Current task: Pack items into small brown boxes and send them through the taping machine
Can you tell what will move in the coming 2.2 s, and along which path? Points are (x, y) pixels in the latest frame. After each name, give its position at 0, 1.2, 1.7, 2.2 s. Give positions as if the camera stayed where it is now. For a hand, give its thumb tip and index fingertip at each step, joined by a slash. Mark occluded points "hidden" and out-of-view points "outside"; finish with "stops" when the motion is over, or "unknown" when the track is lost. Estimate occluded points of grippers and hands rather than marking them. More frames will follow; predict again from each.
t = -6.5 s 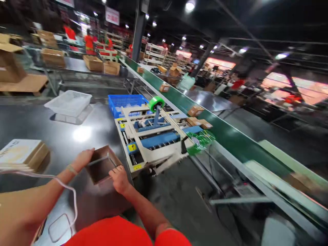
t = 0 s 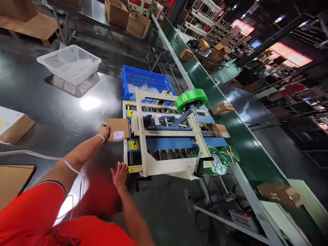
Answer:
small brown cardboard box with white label: (118, 129) (240, 166) stops
small brown cardboard box with white label: (13, 183) (4, 176) (88, 159) (82, 158)
right hand: (112, 169)/(116, 163) (25, 174)/(28, 170) (100, 162)/(98, 165) (92, 174)/(88, 163)

